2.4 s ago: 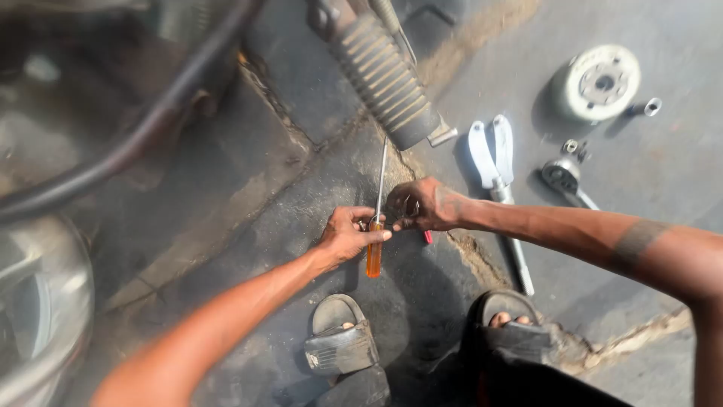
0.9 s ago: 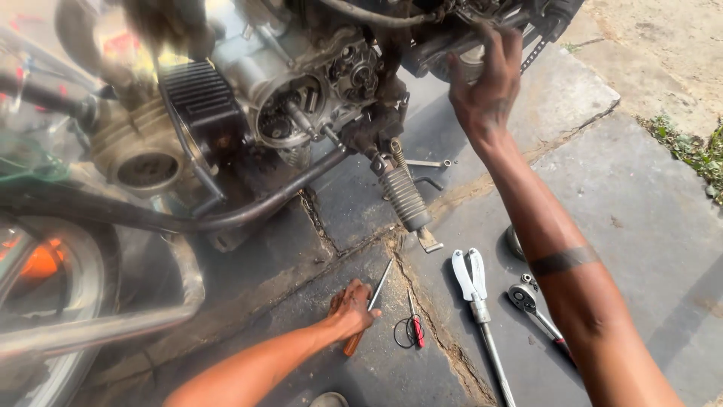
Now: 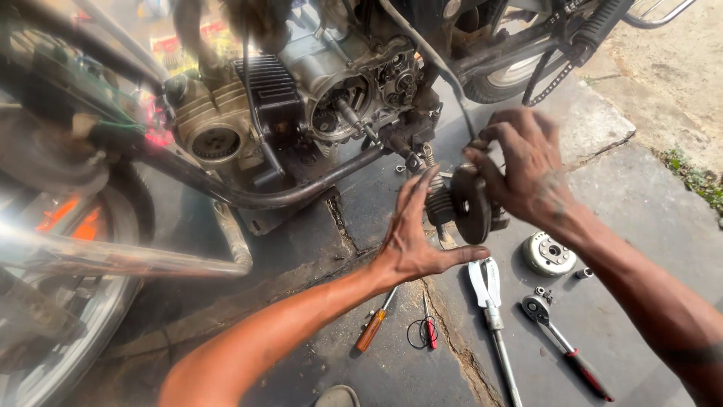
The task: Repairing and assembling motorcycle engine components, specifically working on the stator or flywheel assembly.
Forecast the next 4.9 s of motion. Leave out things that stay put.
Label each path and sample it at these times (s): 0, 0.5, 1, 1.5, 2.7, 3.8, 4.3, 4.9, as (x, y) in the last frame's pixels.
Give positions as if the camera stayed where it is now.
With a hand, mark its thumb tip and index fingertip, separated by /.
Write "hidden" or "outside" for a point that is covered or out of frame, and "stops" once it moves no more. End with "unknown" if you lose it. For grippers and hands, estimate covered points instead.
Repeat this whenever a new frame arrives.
small red-handled screwdriver: (428, 322) (428, 322) (428, 322) (428, 322) (435, 332) (452, 233) hidden hidden
round metal stator plate with coils: (461, 203) (450, 217) (448, 233) (459, 231) (425, 226) (419, 227) (421, 226) (422, 232)
left hand: (480, 256)/(438, 169) (448, 259)/(466, 186) (487, 276)/(454, 204) (463, 263)/(413, 202) (446, 268)/(414, 188) (429, 258)/(410, 187) (435, 258)/(410, 190) (434, 267)/(412, 191)
right hand: (467, 155)/(484, 139) (439, 175)/(455, 178) (445, 179)/(454, 178) (462, 172)/(462, 162) (422, 311)/(428, 312) (460, 234)/(446, 225) (462, 240)/(438, 227) (461, 228)/(442, 221)

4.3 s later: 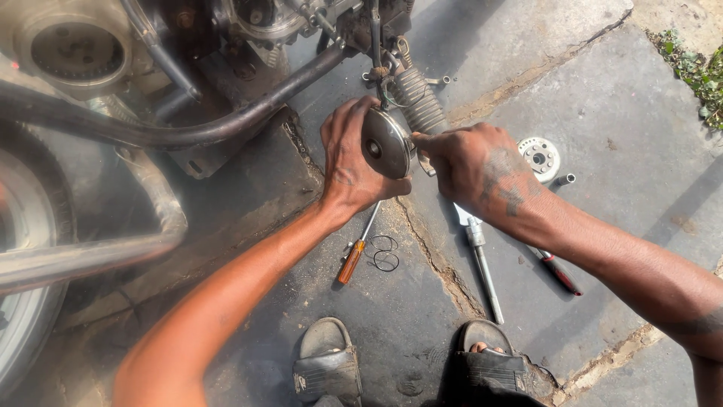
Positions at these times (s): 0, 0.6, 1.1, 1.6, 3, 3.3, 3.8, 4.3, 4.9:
small red-handled screwdriver: hidden hidden hidden hidden (400, 210) (390, 209) (438, 178) hidden hidden
round metal stator plate with coils: (389, 144) (390, 151) (386, 157) (378, 151) (390, 164) (394, 155) (397, 155) (388, 150) (383, 138)
round black rubber O-ring: hidden hidden hidden hidden (403, 172) (399, 166) (398, 165) (436, 277) (443, 284)
left hand: (407, 180)/(372, 99) (407, 190)/(375, 100) (402, 204)/(387, 103) (399, 188)/(371, 104) (405, 162)/(381, 112) (415, 150)/(377, 115) (362, 112)/(385, 125) (384, 131)/(382, 111) (383, 131)/(371, 98)
right hand: (436, 154)/(407, 141) (434, 140)/(412, 133) (425, 156)/(408, 148) (443, 176)/(408, 161) (401, 226)/(414, 219) (384, 218)/(403, 217) (442, 195)/(434, 200) (464, 292)/(469, 277) (382, 245)/(399, 242)

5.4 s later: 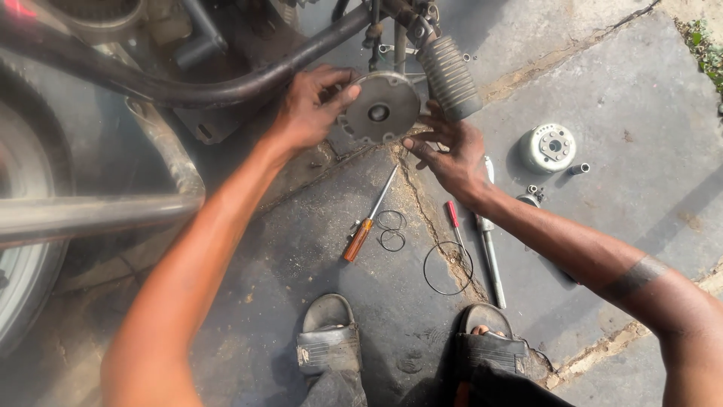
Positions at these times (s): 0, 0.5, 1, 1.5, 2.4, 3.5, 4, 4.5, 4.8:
round metal stator plate with coils: (378, 109) (377, 140) (373, 146) (372, 149) (387, 127) (359, 104) (366, 108) (366, 123) (362, 135)
twisted black rubber O-ring: (391, 231) (391, 231) (391, 231) (391, 231) (391, 231) (391, 231) (399, 227) (372, 157) (380, 138)
left hand: (360, 93)/(360, 86) (347, 112)/(359, 105) (344, 118)/(359, 110) (344, 121)/(361, 111) (376, 127)/(373, 104) (384, 131)/(350, 80) (375, 141)/(361, 95) (361, 125)/(362, 99) (361, 124)/(365, 104)
right hand: (408, 144)/(431, 104) (443, 140)/(439, 138) (426, 172)/(421, 161) (483, 76)/(480, 92) (450, 113)/(466, 122) (400, 215)/(402, 216) (409, 203)/(406, 200) (377, 127)/(370, 113) (378, 114)/(371, 102)

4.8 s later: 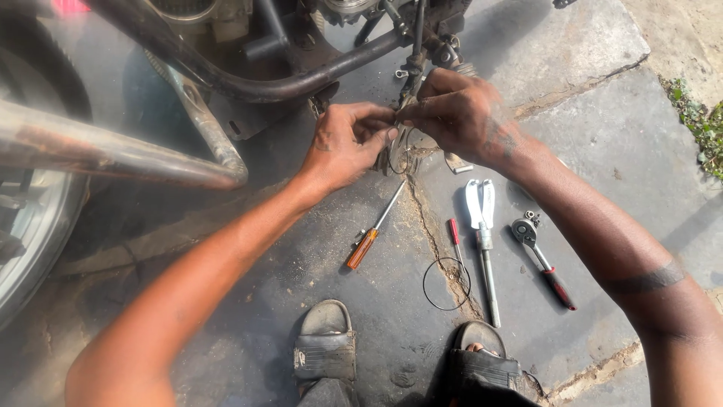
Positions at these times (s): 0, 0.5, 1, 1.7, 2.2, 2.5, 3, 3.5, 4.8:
twisted black rubber O-ring: (410, 147) (426, 135) (415, 143) (424, 142) (420, 149) (419, 151) (419, 157) (421, 150) (435, 282)
left hand: (393, 133)/(398, 115) (398, 131)/(396, 122) (400, 128)/(399, 122) (401, 133)/(400, 124) (404, 137)/(402, 130) (411, 139)/(403, 121) (409, 137)/(411, 112) (396, 130)/(422, 123) (393, 141)/(403, 115)
right hand: (409, 125)/(403, 114) (425, 105)/(413, 109) (415, 116)/(403, 118) (420, 116)/(413, 116) (424, 121)/(412, 120) (418, 121)/(414, 118) (423, 124)/(418, 120) (420, 122)/(410, 119) (437, 269)/(431, 265)

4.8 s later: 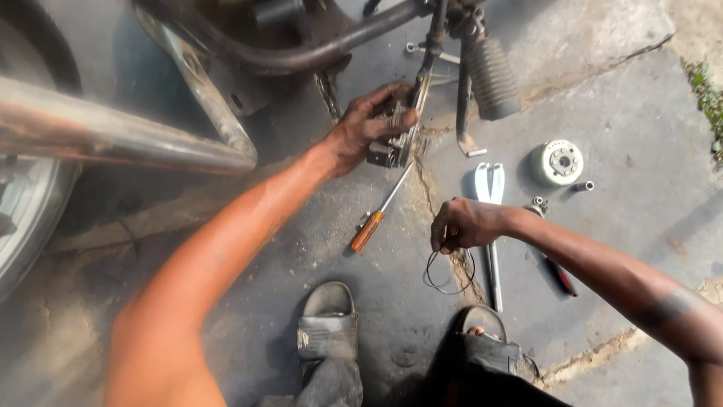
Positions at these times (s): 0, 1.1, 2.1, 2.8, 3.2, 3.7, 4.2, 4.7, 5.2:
small red-handled screwdriver: (467, 257) (471, 230) (536, 32) (522, 19) (518, 36) (511, 67) (509, 58) (496, 83) (482, 112)
round metal stator plate with coils: (398, 133) (413, 114) (413, 108) (417, 109) (419, 110) (416, 114) (418, 117) (419, 120) (416, 131)
twisted black rubber O-ring: (442, 267) (467, 278) stops
left hand: (411, 120)/(418, 92) (428, 159)/(413, 73) (420, 155)/(424, 76) (423, 158)/(426, 73) (426, 157)/(427, 74) (432, 161)/(424, 73) (438, 168)/(427, 74) (439, 174)/(425, 77) (423, 88)/(423, 100)
right hand: (442, 253)/(436, 250) (464, 203)/(477, 215) (493, 56)/(490, 56) (491, 44)/(482, 46) (482, 61)/(481, 62) (468, 92)/(468, 87) (480, 78)/(478, 78) (461, 108)/(466, 102) (449, 136)/(460, 123)

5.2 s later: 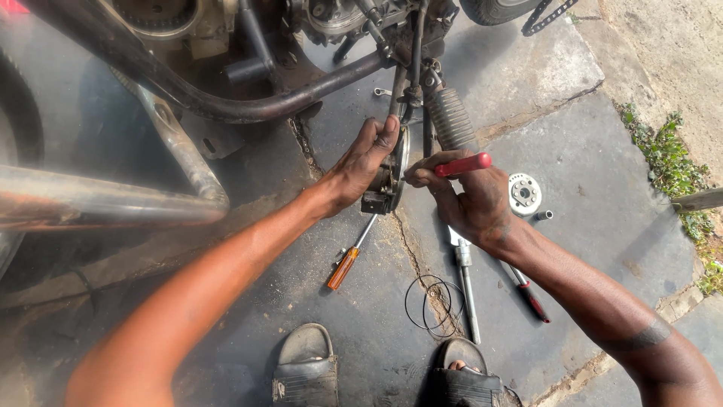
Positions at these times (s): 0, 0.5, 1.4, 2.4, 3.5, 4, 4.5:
small red-handled screwdriver: (446, 170) (457, 184) (502, 221) (434, 276) (639, 180) (555, 165) (519, 201)
round metal stator plate with coils: (387, 172) (396, 180) (396, 185) (397, 178) (444, 183) (421, 162) (418, 161)
left hand: (392, 135)/(393, 143) (405, 142)/(399, 144) (392, 130)/(417, 162) (385, 130)/(397, 166) (478, 231)/(436, 180) (440, 169)/(402, 162) (434, 171)/(397, 168)
right hand: (419, 177)/(428, 165) (427, 192)/(439, 177) (467, 227)/(471, 217) (421, 294)/(426, 278) (599, 181)/(607, 169) (510, 166)/(530, 157) (481, 202)/(500, 185)

